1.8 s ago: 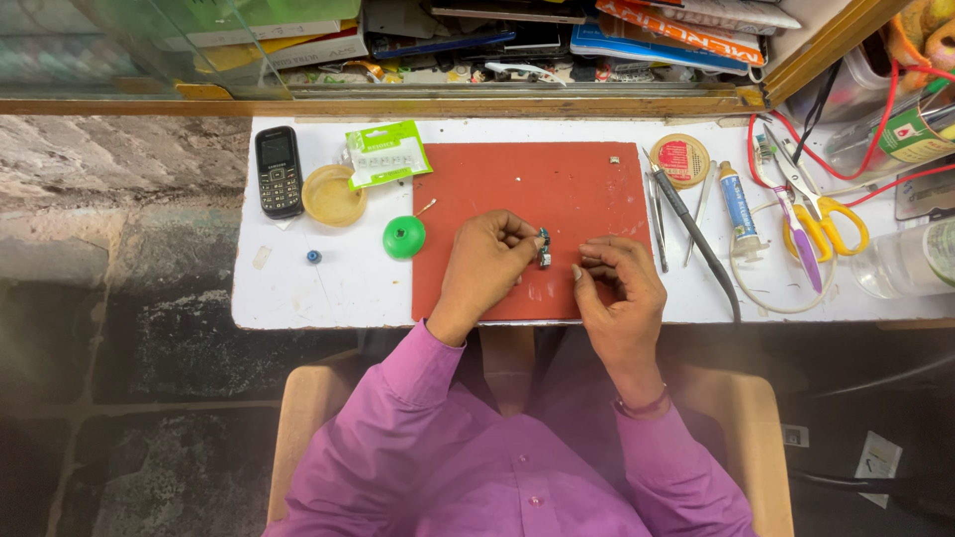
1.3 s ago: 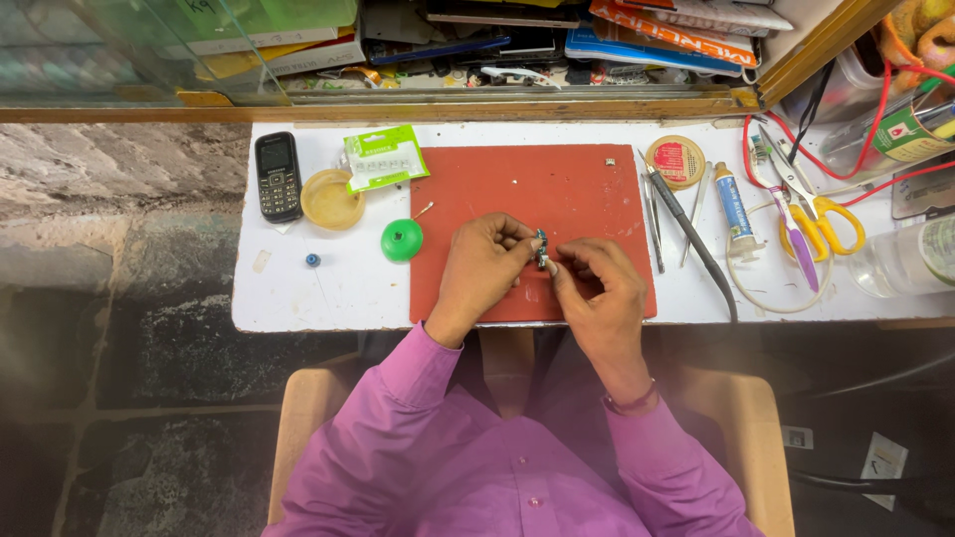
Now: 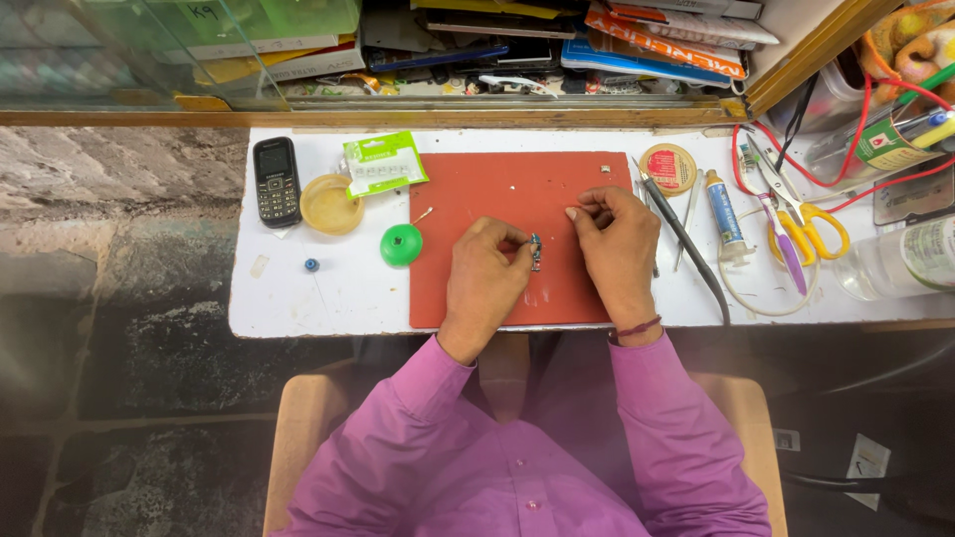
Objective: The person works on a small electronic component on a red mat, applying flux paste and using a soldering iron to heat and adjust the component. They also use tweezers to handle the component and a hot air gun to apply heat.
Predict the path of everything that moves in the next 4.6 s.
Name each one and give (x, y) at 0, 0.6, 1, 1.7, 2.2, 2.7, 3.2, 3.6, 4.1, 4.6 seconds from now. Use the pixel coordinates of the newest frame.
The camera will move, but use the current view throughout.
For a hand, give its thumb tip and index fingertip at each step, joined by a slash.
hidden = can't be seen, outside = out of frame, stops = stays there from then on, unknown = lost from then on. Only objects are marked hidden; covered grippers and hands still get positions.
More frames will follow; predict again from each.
flux paste syringe: (724, 215) (724, 215) (724, 215) (751, 202) (609, 311) (586, 318) (604, 299) (607, 294) (597, 291) (594, 294)
left hand: (531, 245)/(523, 245) (518, 243)/(516, 245) (499, 238)/(508, 226) (493, 242)/(504, 228) (547, 312)/(558, 289) (530, 321)/(528, 300) (524, 301)/(519, 271) (528, 274)/(519, 236) (534, 276)/(529, 251) (530, 284)/(530, 248)
right hand: (573, 208)/(583, 201) (671, 248)/(680, 241) (758, 257)/(776, 245) (744, 226)/(764, 231) (656, 316)/(650, 300) (632, 314)/(627, 311) (653, 297)/(650, 296) (657, 296)/(653, 292) (640, 301)/(646, 298) (635, 302)/(642, 300)

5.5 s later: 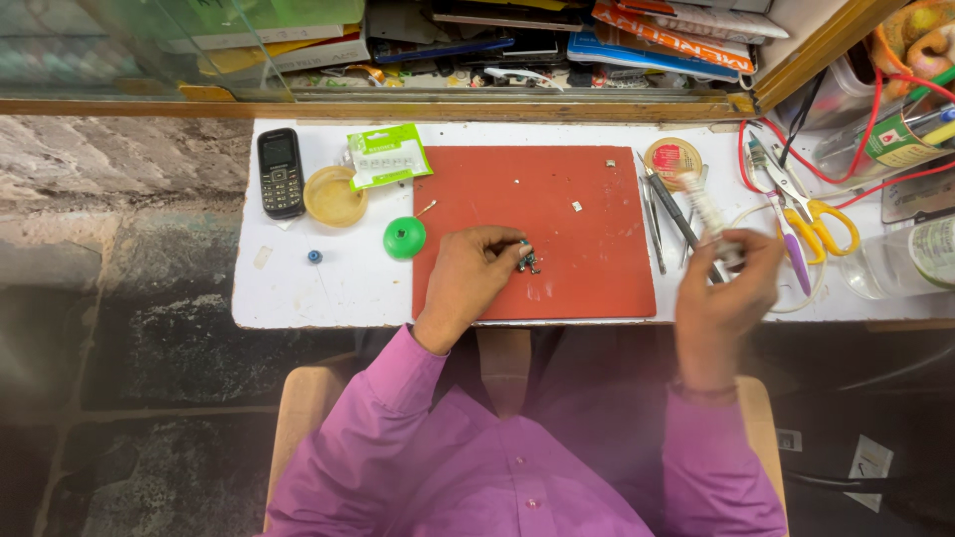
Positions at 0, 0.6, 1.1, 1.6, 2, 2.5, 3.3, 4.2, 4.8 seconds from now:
flux paste syringe: (707, 210) (727, 201) stops
right hand: (704, 238)/(728, 241) (560, 287)/(553, 261) (553, 282)/(545, 258) (549, 292)/(539, 266) (550, 290)/(540, 262) (558, 286)/(548, 256) (557, 291)/(547, 266) (579, 235)/(580, 214) (579, 215)/(591, 184)

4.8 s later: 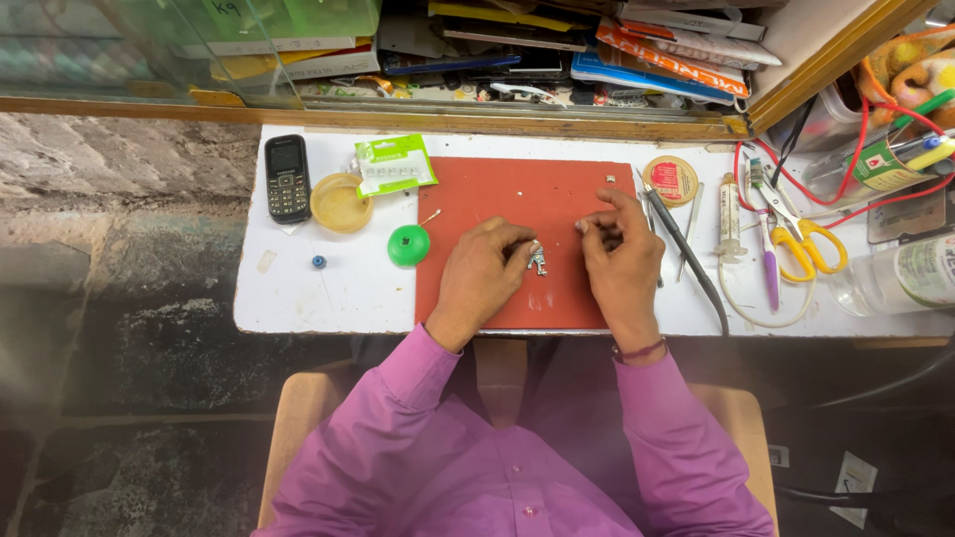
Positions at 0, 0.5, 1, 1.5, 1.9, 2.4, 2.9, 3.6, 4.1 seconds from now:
tiny silver charging connector: (579, 224) (551, 245) (545, 243) (543, 242) (534, 243) (536, 242) (543, 242) (571, 266) (584, 263)
left hand: (534, 246)/(532, 238) (547, 250)/(544, 250) (539, 247)/(538, 243) (538, 248)/(537, 243) (525, 241)/(528, 244) (530, 244)/(533, 247) (533, 242)/(538, 251) (537, 262)/(533, 248) (541, 275)/(535, 241)
right hand: (585, 224)/(597, 194) (563, 250)/(587, 222) (563, 262)/(556, 242) (560, 264)/(553, 240) (557, 285)/(542, 248) (559, 281)/(550, 242) (559, 276)/(560, 250) (574, 275)/(585, 264) (589, 271)/(591, 255)

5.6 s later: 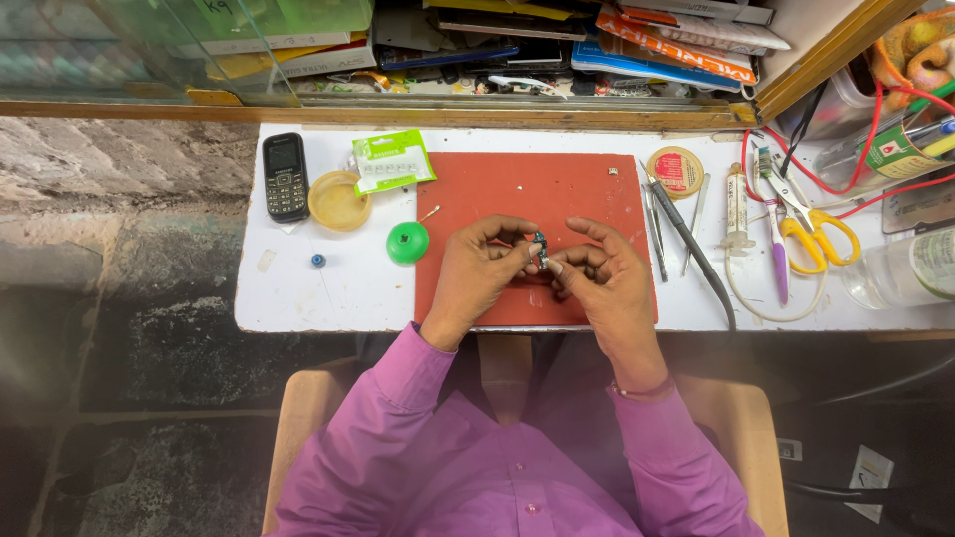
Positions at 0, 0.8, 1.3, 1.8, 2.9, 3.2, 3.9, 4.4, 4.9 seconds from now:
small blue circuit board: (542, 249) (539, 248) (535, 247) (529, 265) (531, 265) stops
black soldering iron: (682, 227) (682, 227) (682, 227) (682, 227) (686, 230) (709, 220) (673, 301) (754, 335) (709, 329)
left hand: (534, 248)/(536, 230) (534, 245)/(532, 232) (528, 241)/(524, 235) (520, 255)/(510, 257) (470, 272)/(469, 272) (524, 309)/(525, 308) (689, 348)/(688, 371) (553, 265)/(546, 246) (543, 261)/(528, 250)
right hand: (557, 263)/(569, 223) (557, 263)/(564, 238) (569, 266)/(575, 251) (568, 270)/(574, 252) (697, 265)/(718, 251) (718, 272)/(731, 267) (606, 431)/(645, 382) (802, 375)/(753, 326) (687, 324)/(693, 302)

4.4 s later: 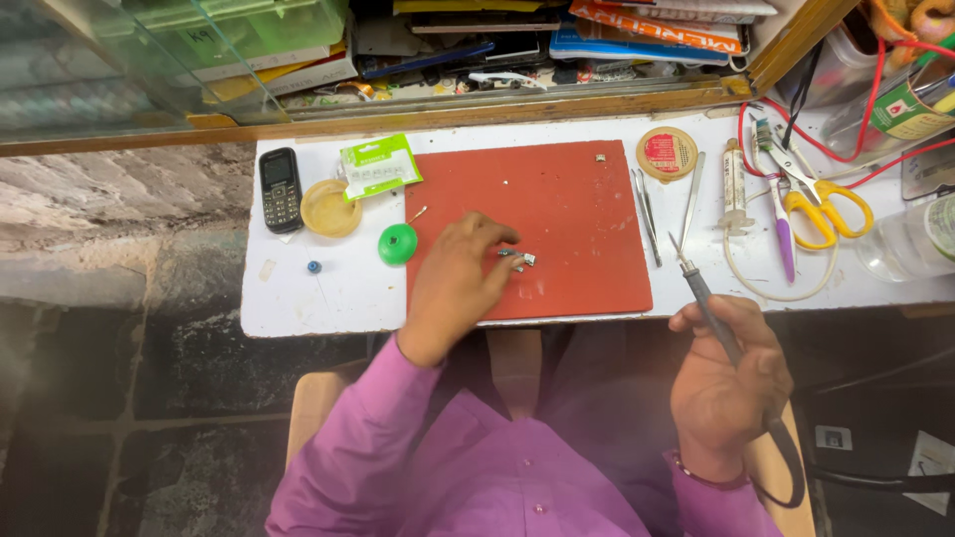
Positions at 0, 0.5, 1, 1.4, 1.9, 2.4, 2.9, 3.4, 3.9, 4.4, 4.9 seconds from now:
black soldering iron: (712, 318) (680, 315) (622, 312) (611, 307) (611, 304) (605, 307) (604, 311) (601, 311) (601, 312) (601, 313) (647, 306)
left hand: (521, 260)/(514, 242) (514, 257)/(500, 247) (524, 257)/(508, 257) (521, 256)/(509, 258) (521, 259)/(509, 258) (519, 258)/(509, 259) (520, 257)/(510, 258) (520, 258)/(508, 258) (520, 259)/(508, 259) (519, 259)/(507, 258) (515, 277)/(492, 256)
right hand: (766, 357)/(718, 308) (661, 311)/(667, 289) (600, 299)/(600, 289) (586, 292)/(586, 283) (585, 288)/(583, 282) (580, 290)/(579, 284) (577, 292)/(578, 285) (575, 294)/(576, 285) (575, 295)/(576, 288) (577, 296)/(577, 288) (631, 290)/(632, 283)

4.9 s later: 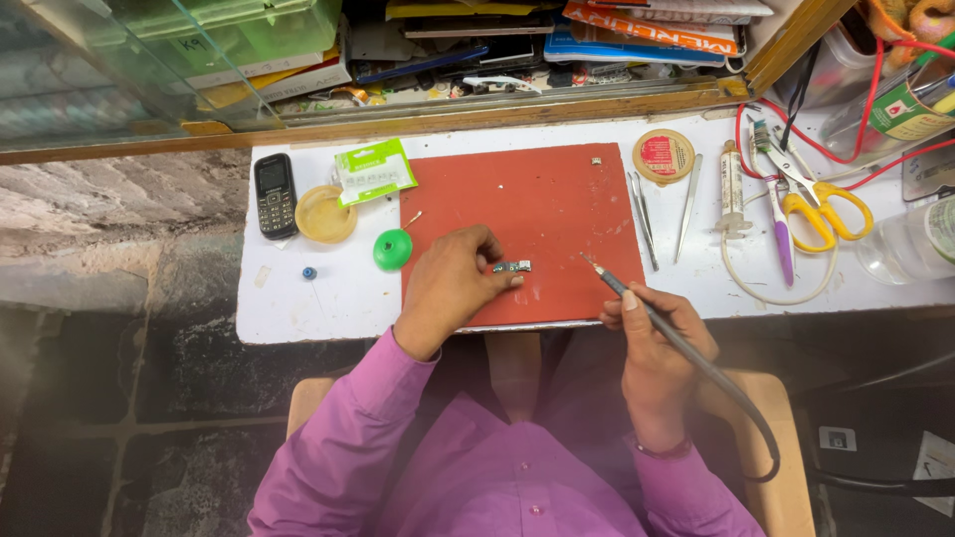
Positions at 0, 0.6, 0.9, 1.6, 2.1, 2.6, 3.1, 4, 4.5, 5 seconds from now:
black soldering iron: (648, 313) (640, 321) (643, 319) (636, 314) (632, 323) (598, 317) (593, 318) (583, 326) (582, 326) (590, 323)
left hand: (514, 283)/(490, 262) (508, 249)/(523, 229) (529, 280)/(502, 250) (527, 295)/(508, 249) (513, 266)/(508, 238) (507, 270)/(492, 266) stops
right hand: (631, 297)/(632, 289) (623, 307)/(626, 296) (628, 306)/(629, 294) (616, 305)/(617, 290) (609, 313)/(609, 297) (571, 304)/(571, 295) (565, 306)/(568, 294) (557, 309)/(563, 296) (557, 311)/(564, 298) (566, 310)/(571, 298)

